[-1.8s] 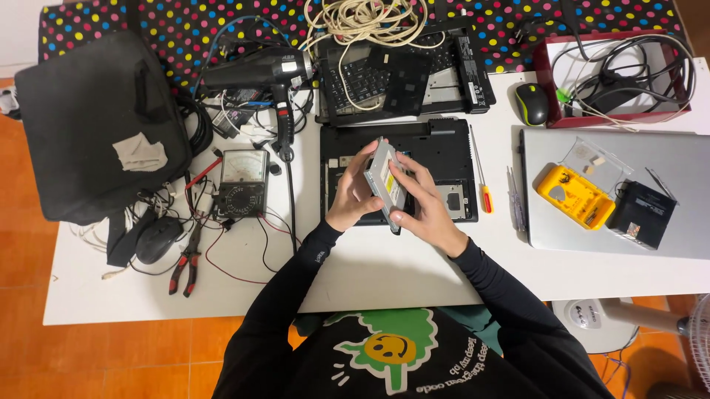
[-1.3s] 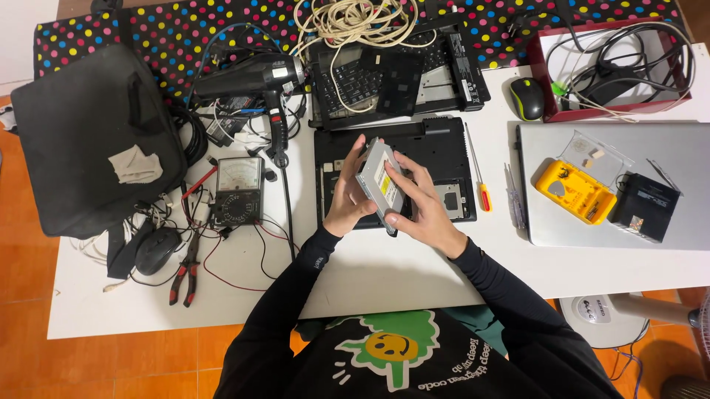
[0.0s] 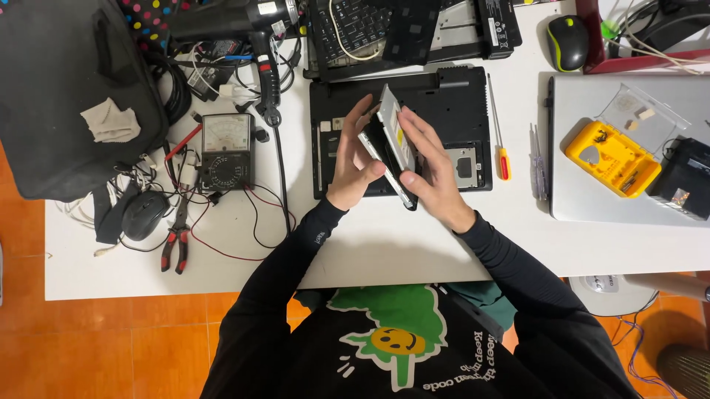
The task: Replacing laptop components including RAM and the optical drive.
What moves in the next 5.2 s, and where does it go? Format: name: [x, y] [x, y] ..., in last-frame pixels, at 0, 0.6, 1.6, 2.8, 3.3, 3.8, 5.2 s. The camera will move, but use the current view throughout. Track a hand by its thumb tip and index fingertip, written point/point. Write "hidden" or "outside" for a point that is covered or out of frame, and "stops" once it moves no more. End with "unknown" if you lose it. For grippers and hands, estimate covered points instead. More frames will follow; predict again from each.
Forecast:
silver optical drive with yellow label: [389, 144] [386, 146] [382, 146] [385, 148] [393, 149] [394, 159] [394, 160]
left hand: [382, 168]/[367, 97] [375, 163]/[361, 96] [374, 167]/[364, 97] [379, 171]/[348, 91] [378, 188]/[380, 101] [382, 212]/[377, 112] [383, 206]/[378, 108]
right hand: [402, 179]/[401, 119] [393, 188]/[394, 127] [391, 190]/[388, 133] [390, 192]/[391, 134] [395, 199]/[401, 134] [394, 209]/[399, 144] [399, 209]/[400, 144]

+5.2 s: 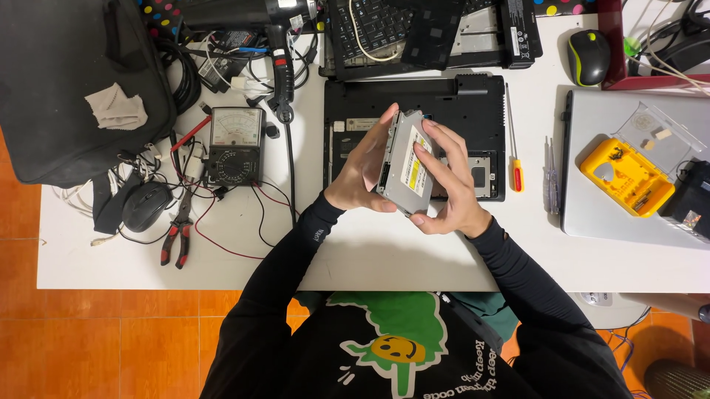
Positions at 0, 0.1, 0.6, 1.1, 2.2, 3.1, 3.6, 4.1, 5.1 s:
silver optical drive with yellow label: [407, 164] [408, 163] [406, 161] [409, 163] [405, 161] [402, 160] [380, 141] [387, 144] [380, 133]
left hand: [393, 211]/[392, 108] [393, 211]/[392, 109] [395, 214]/[394, 109] [396, 217]/[398, 113] [399, 216]/[394, 109] [400, 207]/[385, 105] [366, 156]/[361, 88] [374, 159]/[360, 94] [380, 155]/[341, 97]
right hand: [409, 215]/[415, 148] [410, 213]/[415, 147] [408, 213]/[413, 146] [406, 213]/[413, 151] [403, 211]/[409, 150] [404, 213]/[404, 148] [392, 211]/[398, 156] [404, 182]/[403, 158] [404, 171]/[410, 156]

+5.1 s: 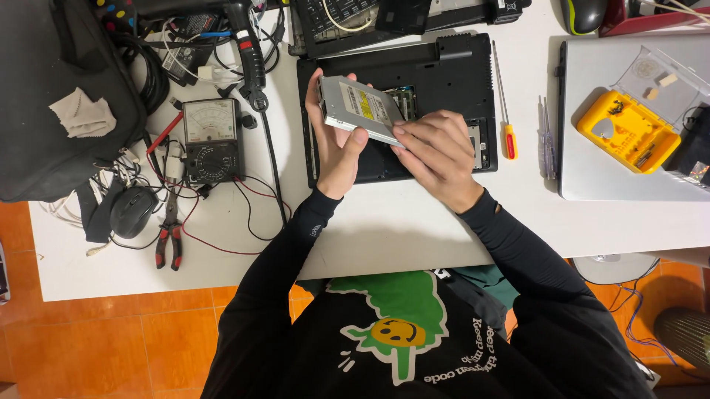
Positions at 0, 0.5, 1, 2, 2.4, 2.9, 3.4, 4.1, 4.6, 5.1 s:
silver optical drive with yellow label: [363, 109] [361, 109] [338, 121] [370, 105] [383, 128] [395, 138] [400, 142] [394, 152] [375, 113] [384, 134]
left hand: [364, 133]/[319, 73] [367, 140]/[316, 68] [277, 109]/[350, 69] [353, 115]/[365, 100] [369, 142]/[378, 124] [385, 149]/[391, 132] [396, 155]/[399, 135] [385, 152]/[381, 142] [335, 121]/[335, 95] [391, 158]/[377, 126]
right hand: [392, 148]/[396, 131] [392, 153]/[394, 138] [421, 132]/[424, 106] [440, 118]/[446, 83] [418, 131]/[428, 123] [416, 155]/[430, 117] [426, 144]/[438, 131] [402, 160]/[416, 141] [407, 130]/[426, 109] [405, 146]/[413, 130]

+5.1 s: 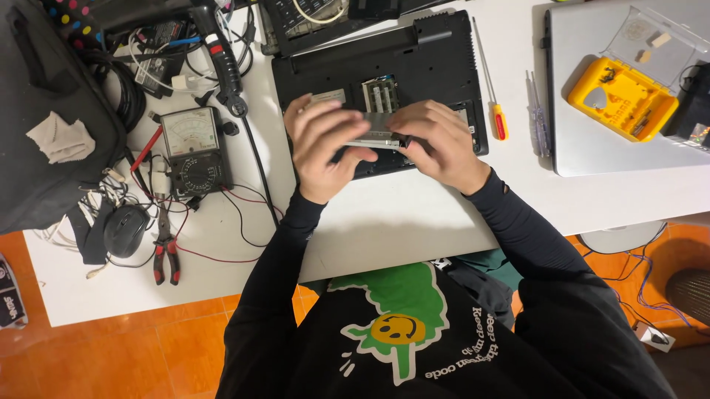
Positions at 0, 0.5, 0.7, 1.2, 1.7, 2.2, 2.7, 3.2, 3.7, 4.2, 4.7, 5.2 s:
silver optical drive with yellow label: [372, 132] [371, 134] [371, 135] [372, 147] [347, 127] [363, 125] [372, 128] [398, 153] [376, 146] [373, 148] stops
left hand: [381, 156]/[362, 125] [369, 141]/[372, 145] [366, 144]/[371, 148] [382, 153]/[376, 155] [298, 129]/[298, 127] [322, 131]/[317, 125] [326, 125]/[324, 129] [324, 107]/[397, 101] [345, 125]/[393, 113] [344, 130]/[395, 118] [355, 144]/[383, 116] [376, 168]/[365, 124]
right hand: [395, 142]/[401, 126] [377, 169]/[391, 148] [378, 171]/[391, 151] [378, 171]/[396, 156] [385, 142]/[397, 93] [399, 123]/[396, 112] [409, 120]/[408, 118] [411, 104]/[399, 103] [378, 200]/[376, 101] [379, 204]/[371, 120] [377, 204]/[364, 127] [377, 204]/[365, 130]

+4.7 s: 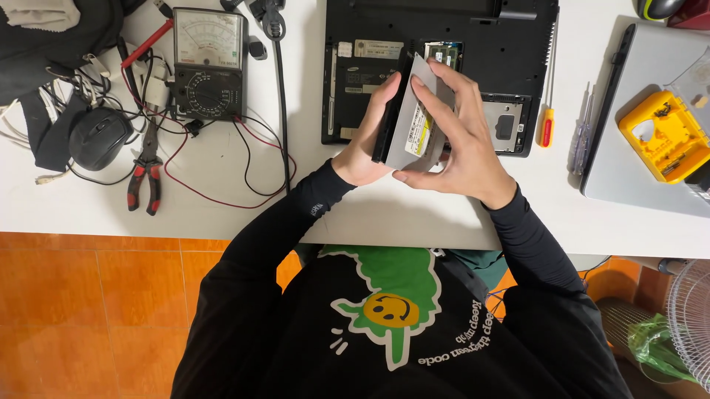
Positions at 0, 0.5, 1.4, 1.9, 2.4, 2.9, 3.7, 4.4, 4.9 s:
silver optical drive with yellow label: [412, 114] [412, 118] [416, 120] [419, 121] [417, 121] [418, 127] [412, 117] [453, 77] [442, 77]
left hand: [390, 102]/[424, 77] [404, 136]/[403, 80] [395, 110]/[428, 82] [414, 130]/[417, 81] [405, 120]/[424, 85] [399, 102]/[444, 104] [366, 79]/[424, 58] [419, 89]/[421, 60] [410, 82]/[407, 67]
right hand: [398, 176]/[414, 85] [396, 176]/[413, 88] [406, 183]/[420, 94] [406, 181]/[420, 95] [404, 180]/[420, 93] [403, 178]/[416, 99] [397, 177]/[415, 108] [503, 82]/[506, 61] [495, 73]/[494, 53]

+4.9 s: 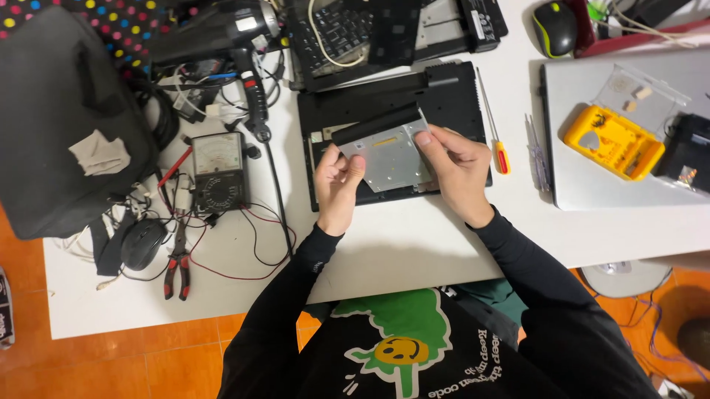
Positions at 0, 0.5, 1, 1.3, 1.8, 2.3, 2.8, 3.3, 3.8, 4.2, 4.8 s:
silver optical drive with yellow label: [386, 150] [374, 147] [366, 148] [334, 155] [347, 165] [351, 169] [346, 161] [338, 158] [337, 159] [352, 167] [365, 178]
left hand: [361, 158]/[362, 148] [348, 154]/[356, 138] [381, 206]/[358, 131] [302, 170]/[351, 125] [299, 174]/[360, 136] [303, 173]/[370, 137] [303, 161]/[352, 138] [296, 162]/[341, 137] [295, 169]/[334, 140] [314, 166]/[357, 149] [331, 167]/[370, 157]
right hand: [423, 138]/[420, 126] [402, 170]/[397, 138] [380, 188]/[375, 165] [366, 233]/[369, 181] [381, 195]/[377, 175] [397, 187]/[380, 168] [390, 182]/[374, 159] [375, 188]/[368, 155] [405, 187]/[381, 154] [367, 221]/[380, 140] [365, 221]/[370, 152]

